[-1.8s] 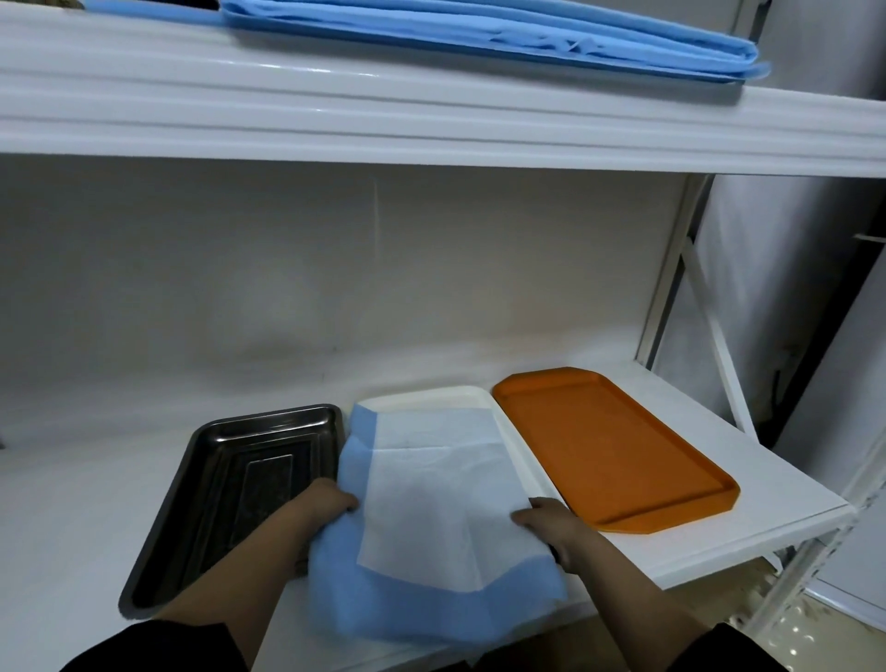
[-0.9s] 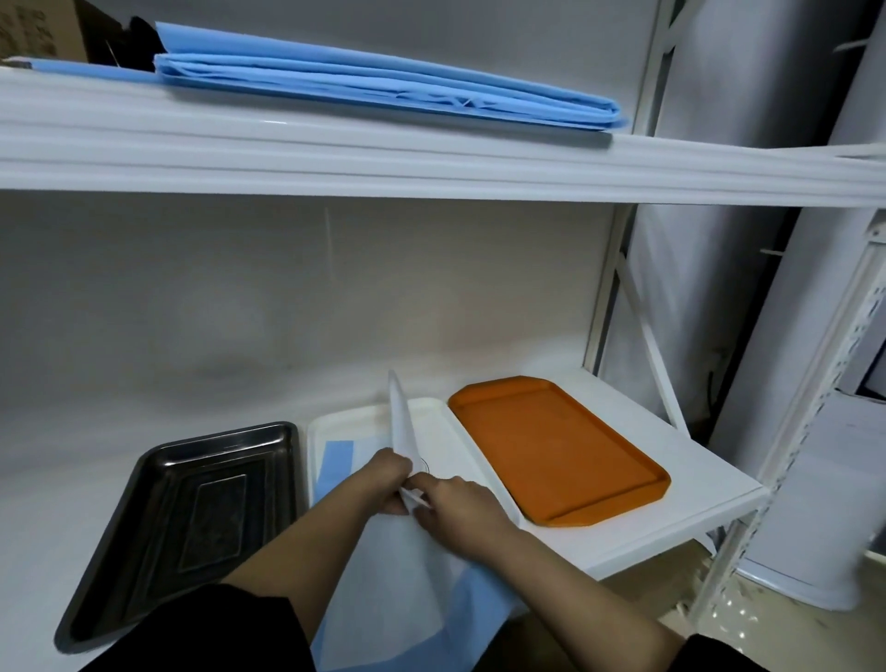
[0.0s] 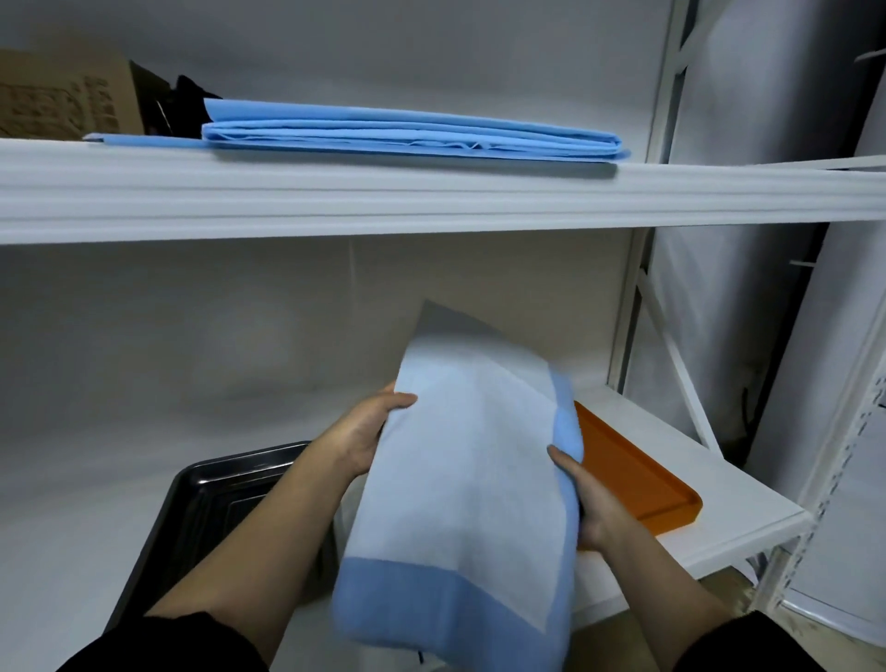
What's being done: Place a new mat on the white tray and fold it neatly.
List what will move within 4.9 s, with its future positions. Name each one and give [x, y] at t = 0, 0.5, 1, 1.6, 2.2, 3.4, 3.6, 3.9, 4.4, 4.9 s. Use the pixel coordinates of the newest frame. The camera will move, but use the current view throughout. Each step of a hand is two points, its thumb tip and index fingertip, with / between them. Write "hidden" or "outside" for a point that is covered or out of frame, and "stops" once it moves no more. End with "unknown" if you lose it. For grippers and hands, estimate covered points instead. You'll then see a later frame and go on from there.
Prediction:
white pad with blue border: [468, 492] [487, 569] [505, 543] [601, 489] [603, 485] [593, 481] [597, 482] [593, 476] [589, 482] [603, 475]
left hand: [416, 404]/[433, 386] [398, 547]/[401, 563] [412, 500]/[424, 476] [514, 468]/[514, 428] [526, 473]/[514, 445] [536, 471]/[508, 447] [548, 471]/[523, 443] [547, 467]/[526, 443] [552, 469]/[542, 460] [629, 540]/[593, 510]
right hand: [540, 449]/[526, 461] [555, 521]/[559, 526] [569, 476]/[575, 478] [658, 422]/[657, 421] [658, 465]/[660, 449] [659, 454]/[664, 454] [653, 450]/[660, 447] [599, 465]/[583, 449] [615, 476]/[611, 480] [647, 506]/[613, 495]

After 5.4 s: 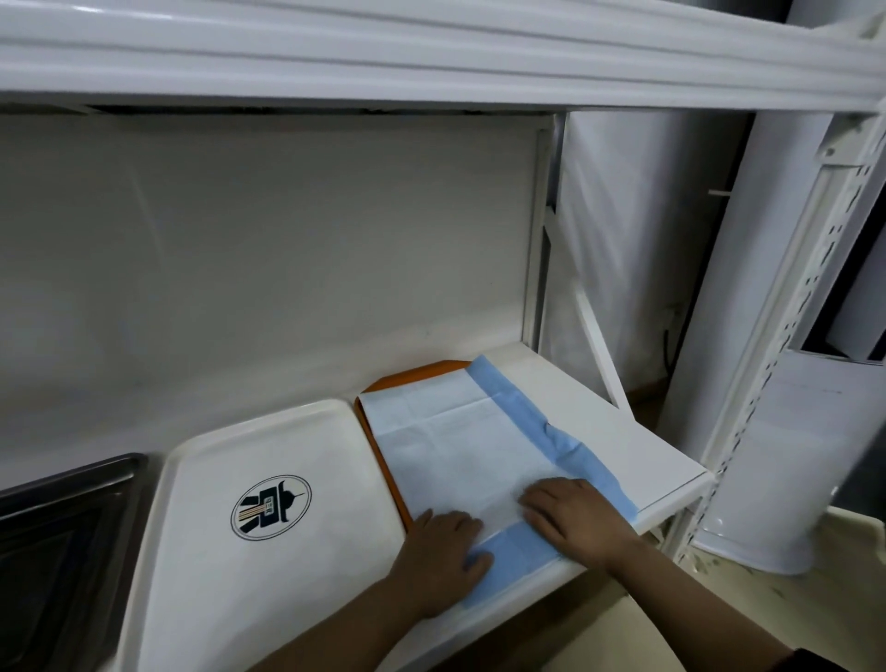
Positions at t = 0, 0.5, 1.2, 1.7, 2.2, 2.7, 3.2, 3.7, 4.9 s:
white pad with blue border: [478, 464] [481, 466] [477, 460] [482, 462] [483, 459] [483, 452] [482, 452] [481, 452] [474, 443]
left hand: [492, 547]/[482, 513] [460, 585]/[457, 522] [463, 525]/[470, 522] [455, 547]/[461, 523] [472, 538]/[460, 519] [447, 510]/[445, 502] [438, 493]/[443, 491] [435, 492]/[440, 488] [434, 587]/[447, 549]
right hand: [528, 503]/[517, 498] [519, 575]/[500, 520] [515, 560]/[498, 524] [629, 489]/[625, 468] [609, 460]/[612, 484] [599, 462]/[612, 472] [595, 467]/[630, 428] [532, 488]/[530, 487] [629, 481]/[607, 452]

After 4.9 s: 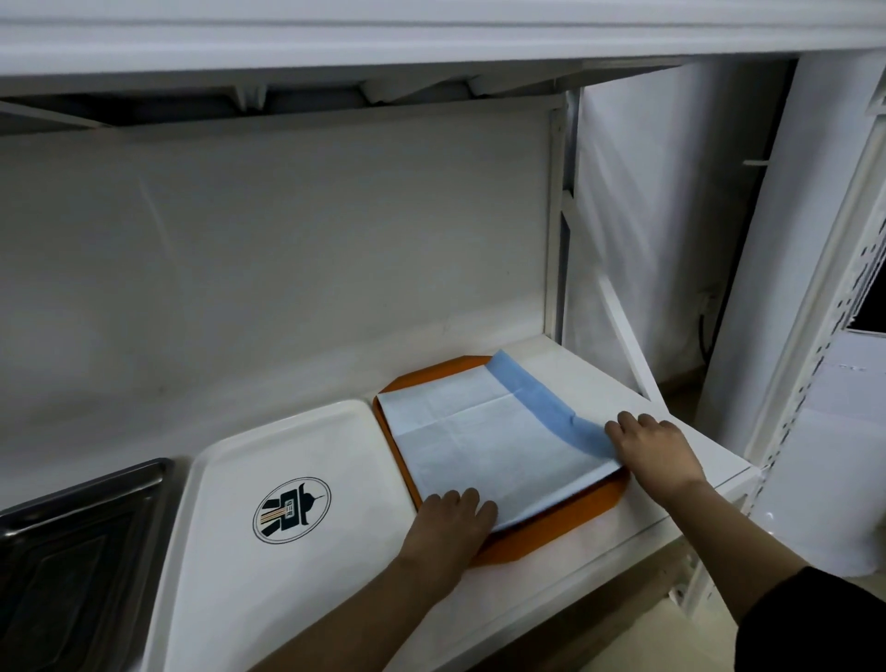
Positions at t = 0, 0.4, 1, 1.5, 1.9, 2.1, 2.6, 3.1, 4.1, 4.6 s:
white pad with blue border: [491, 442] [493, 450] [493, 450] [488, 451] [483, 453] [487, 451] [486, 451] [488, 449] [388, 576] [388, 576]
left hand: [454, 592]/[466, 552] [473, 534]/[489, 504] [453, 604]/[456, 571] [463, 620]/[461, 592] [484, 518]/[473, 515] [484, 529]/[476, 506] [466, 529]/[447, 501] [463, 521]/[436, 470] [332, 442]/[339, 437] [142, 352]/[144, 356]
right hand: [661, 478]/[635, 448] [618, 483]/[625, 456] [613, 471]/[617, 491] [610, 473]/[616, 491] [581, 447]/[592, 426] [521, 487]/[528, 471] [566, 476]/[559, 466] [535, 487]/[551, 456] [481, 429]/[490, 440] [346, 321]/[371, 352]

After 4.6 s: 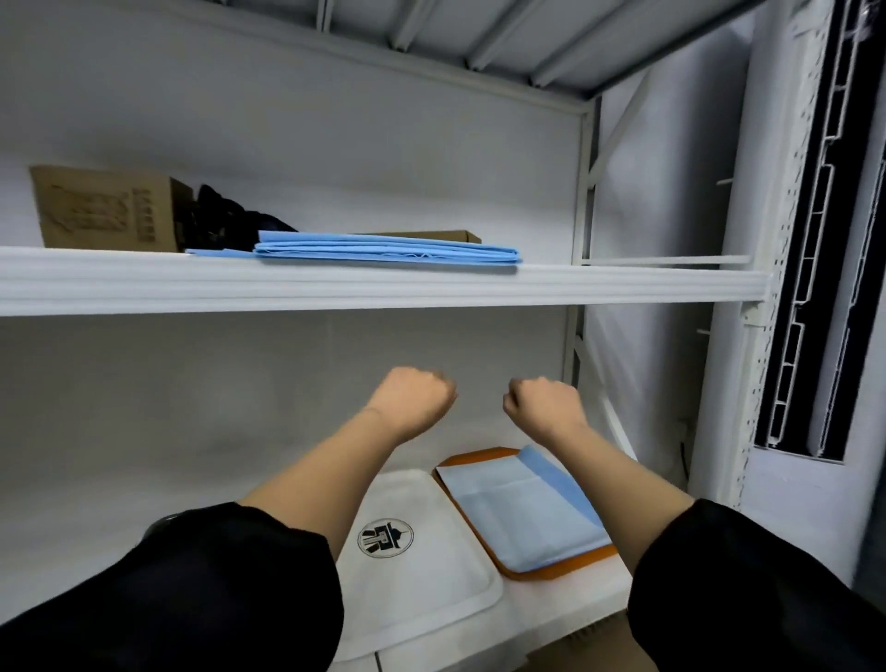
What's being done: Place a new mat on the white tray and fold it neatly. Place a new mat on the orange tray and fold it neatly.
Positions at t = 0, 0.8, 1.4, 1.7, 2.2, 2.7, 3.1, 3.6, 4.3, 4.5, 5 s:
large light blue pad: [385, 248] [385, 248] [390, 242] [392, 240] [388, 193] [382, 71] [460, 145] [480, 415] [399, 521] [395, 534] [395, 541]
left hand: [439, 387]/[433, 390] [408, 188]/[382, 155] [375, 239]/[335, 241] [374, 239]/[335, 247] [357, 214]/[313, 214] [277, 105]/[258, 128] [328, 119]/[329, 136] [376, 411]/[369, 406] [324, 514]/[325, 507] [332, 538]/[317, 514] [344, 539]/[327, 530]
right hand: [514, 385]/[522, 400] [493, 210]/[508, 205] [466, 249]/[484, 241] [468, 236]/[481, 237] [473, 194]/[463, 167] [519, 114]/[534, 79] [589, 182]/[584, 190] [591, 403]/[580, 421] [474, 500]/[475, 492] [467, 516]/[461, 503] [407, 559]/[418, 530]

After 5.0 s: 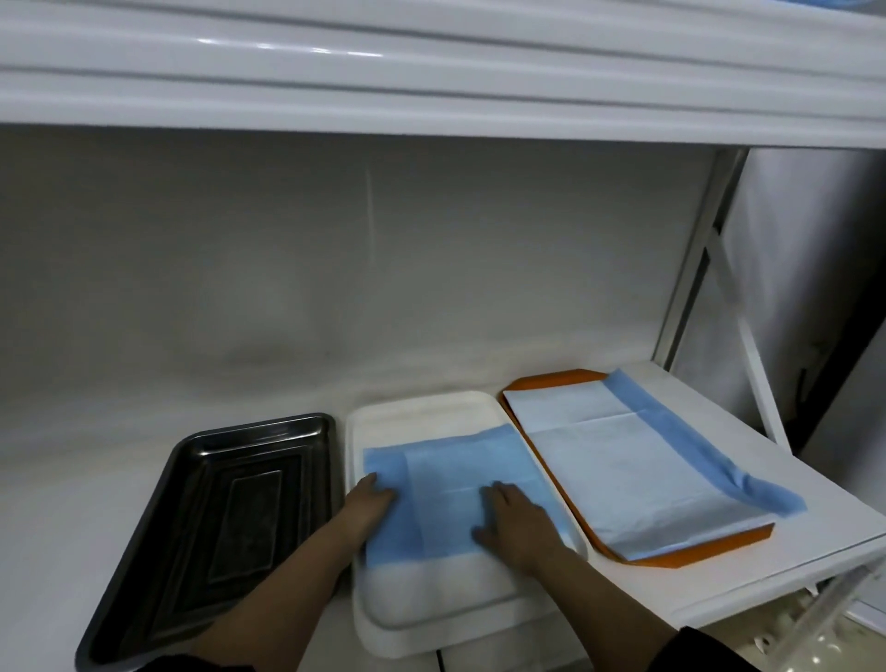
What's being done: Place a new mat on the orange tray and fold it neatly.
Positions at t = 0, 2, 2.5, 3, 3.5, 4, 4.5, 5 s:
large light blue pad: [457, 496] [529, 481] [525, 479] [519, 486] [522, 479] [492, 498] [442, 496] [431, 497]
left hand: [393, 492]/[373, 473] [540, 552]/[529, 502] [471, 536]/[455, 484] [451, 547]/[441, 499] [482, 530]/[446, 465] [376, 418]/[378, 391] [179, 448]/[195, 455] [164, 530]/[169, 542]
right hand: [473, 523]/[485, 482] [685, 479]/[717, 464] [510, 507]/[525, 472] [533, 504]/[520, 474] [529, 425]/[534, 431] [432, 362]/[423, 369] [294, 545]/[316, 474] [288, 564]/[309, 509]

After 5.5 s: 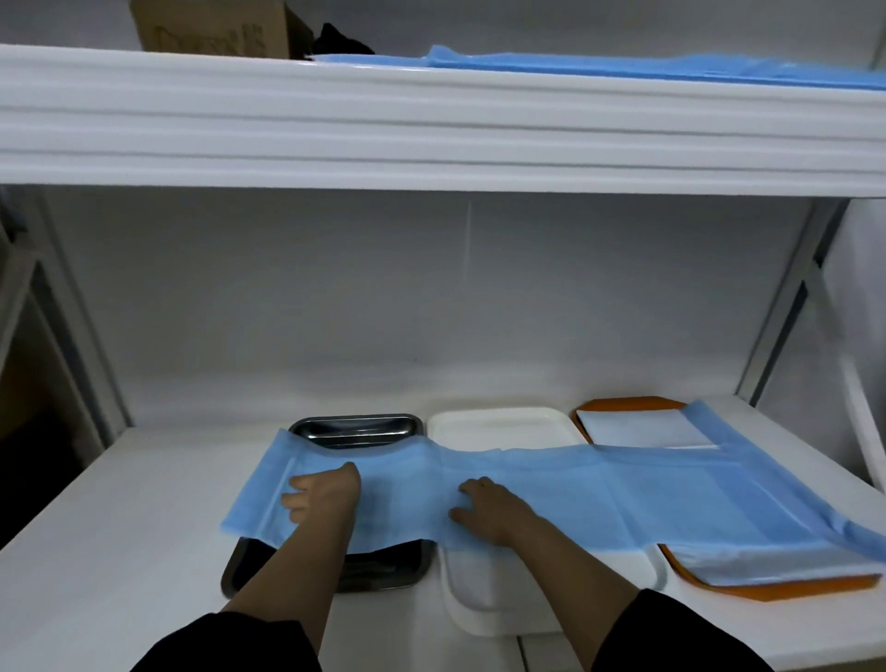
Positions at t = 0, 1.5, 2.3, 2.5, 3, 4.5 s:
large light blue pad: [533, 496] [529, 500] [556, 509] [554, 512] [578, 546] [514, 581]
left hand: [346, 476]/[286, 492] [497, 478]/[489, 433] [458, 479]/[470, 446] [427, 492]/[451, 468] [406, 578]/[452, 516] [386, 538]/[393, 509]
right hand: [448, 507]/[462, 479] [592, 441]/[583, 430] [651, 480]/[654, 464] [680, 494]/[686, 491] [698, 587]/[704, 553] [580, 545]/[566, 524]

